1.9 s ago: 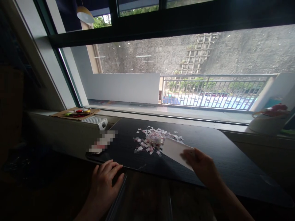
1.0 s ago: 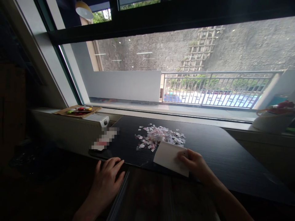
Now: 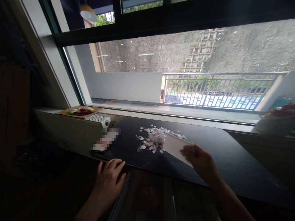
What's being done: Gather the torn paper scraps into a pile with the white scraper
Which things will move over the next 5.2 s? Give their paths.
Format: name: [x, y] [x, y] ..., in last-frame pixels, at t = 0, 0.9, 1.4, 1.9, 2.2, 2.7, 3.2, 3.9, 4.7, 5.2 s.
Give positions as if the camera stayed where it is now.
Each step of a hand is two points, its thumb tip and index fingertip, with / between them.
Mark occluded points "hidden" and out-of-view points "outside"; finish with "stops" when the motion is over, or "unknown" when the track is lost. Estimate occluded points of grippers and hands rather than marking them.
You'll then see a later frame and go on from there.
white plastic scraper: [178, 149] [186, 154] [203, 156] [201, 157] [201, 158] [201, 158] [209, 159] stops
left hand: [121, 173]/[126, 163] [120, 173]/[124, 163] [171, 161]/[167, 158] [167, 154]/[168, 156] [168, 152]/[167, 154] [172, 153]/[168, 152] [176, 154]/[171, 153] [176, 153]/[173, 154] [174, 152]/[171, 155] [161, 149]/[162, 150]
right hand: [183, 150]/[183, 152] [190, 152]/[192, 156] [209, 154]/[208, 156] [209, 156]/[206, 158] [209, 156]/[205, 158] [208, 156]/[206, 153] [184, 156]/[180, 154] [176, 157]/[175, 160] [175, 155]/[173, 159] [176, 150]/[173, 149]

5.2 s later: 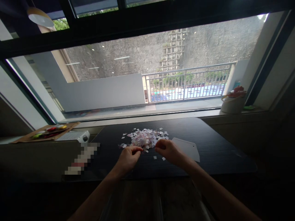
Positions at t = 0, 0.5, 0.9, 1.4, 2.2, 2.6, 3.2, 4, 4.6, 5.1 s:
white plastic scraper: [186, 149] [184, 149] [181, 152] [184, 160] [186, 161] [167, 157] [153, 157] [154, 159] [152, 169] [146, 154]
left hand: [143, 152]/[145, 152] [126, 153]/[128, 151] [106, 178]/[106, 175] [105, 187]/[106, 180] [105, 191]/[105, 184] [104, 188]/[105, 183] [105, 187]/[106, 182] [106, 186]/[108, 181] [109, 183]/[111, 178] [121, 175]/[125, 167]
right hand: [157, 148]/[156, 149] [188, 153]/[188, 145] [185, 143]/[181, 142] [184, 150]/[180, 148] [186, 150]/[182, 149] [172, 145]/[169, 144] [158, 146]/[155, 145] [158, 150]/[155, 149] [157, 156]/[154, 156] [155, 152]/[149, 149]

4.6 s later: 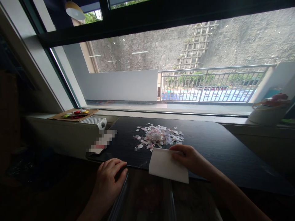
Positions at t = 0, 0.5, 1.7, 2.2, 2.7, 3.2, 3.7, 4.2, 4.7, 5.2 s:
white plastic scraper: [169, 165] [165, 150] [177, 148] [175, 145] [184, 151] [199, 153] [202, 163] [203, 163] [205, 154] [201, 147]
left hand: [125, 169]/[126, 165] [135, 164]/[138, 158] [135, 147]/[135, 142] stops
right hand: [173, 154]/[168, 153] [171, 150]/[165, 145] [188, 147]/[178, 146] [184, 145]/[175, 143] [193, 149]/[185, 148] [203, 148]/[197, 144] [207, 157]/[198, 154] [208, 157]/[199, 154] [210, 149]/[204, 145] [208, 145]/[200, 139]

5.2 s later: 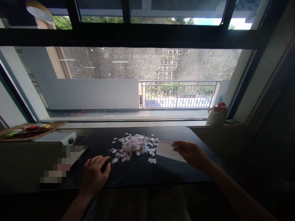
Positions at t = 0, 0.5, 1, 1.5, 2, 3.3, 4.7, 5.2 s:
white plastic scraper: [171, 152] [171, 159] [172, 156] [173, 161] [178, 160] [158, 160] [176, 170] [168, 156]
left hand: [109, 163]/[110, 158] [109, 163]/[109, 159] [109, 163]/[110, 159] [116, 161]/[118, 157] [145, 160]/[154, 160] [135, 169]/[141, 167] [111, 168]/[113, 159] [112, 168]/[114, 159]
right hand: [176, 148]/[170, 144] [175, 152]/[170, 150] [175, 151]/[169, 149] [178, 155]/[171, 153] [181, 154]/[175, 151] [162, 152]/[157, 150] [180, 162]/[173, 160] [171, 152]/[166, 149]

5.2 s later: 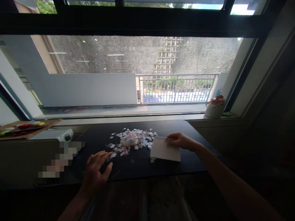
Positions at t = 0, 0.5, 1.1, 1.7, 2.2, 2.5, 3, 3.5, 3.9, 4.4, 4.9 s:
white plastic scraper: [165, 149] [169, 160] [147, 159] [146, 163] [142, 167] [120, 153] [113, 154] [111, 159] [117, 156] [133, 158] [133, 158]
left hand: [110, 163]/[112, 154] [110, 163]/[112, 154] [110, 162]/[113, 152] [108, 160]/[111, 151] [106, 159]/[110, 150] [96, 156]/[101, 149] [90, 156]/[96, 148] [89, 156]/[95, 149] [90, 155]/[96, 149] stops
right hand: [169, 145]/[164, 142] [171, 153]/[165, 151] [150, 152]/[146, 151] [149, 156]/[145, 155] [146, 158]/[140, 158] [128, 150]/[120, 149] [123, 151]/[114, 152] [122, 153]/[114, 158] [127, 151]/[119, 154] [143, 153]/[136, 154] [141, 154]/[134, 155]

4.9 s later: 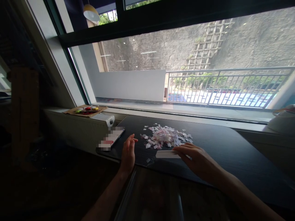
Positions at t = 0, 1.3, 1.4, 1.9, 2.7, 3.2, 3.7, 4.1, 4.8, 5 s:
white plastic scraper: [169, 154] [175, 163] [173, 164] [172, 163] [163, 163] [167, 161] [168, 161] [185, 160] [203, 147] [204, 150]
left hand: [132, 140]/[135, 137] [133, 140]/[136, 137] [133, 140]/[136, 137] [133, 140]/[136, 137] [133, 140]/[136, 137] [133, 140]/[136, 138] [133, 140]/[136, 137] [133, 140]/[135, 137] [139, 138]/[138, 135] [137, 137]/[137, 135]
right hand: [179, 153]/[170, 152] [181, 157]/[175, 155] [179, 157]/[173, 155] [178, 157]/[171, 152] [169, 156]/[163, 154] [173, 155]/[166, 153] [172, 156]/[167, 149] [194, 163]/[185, 152] [210, 150]/[208, 149] [213, 152]/[209, 150]

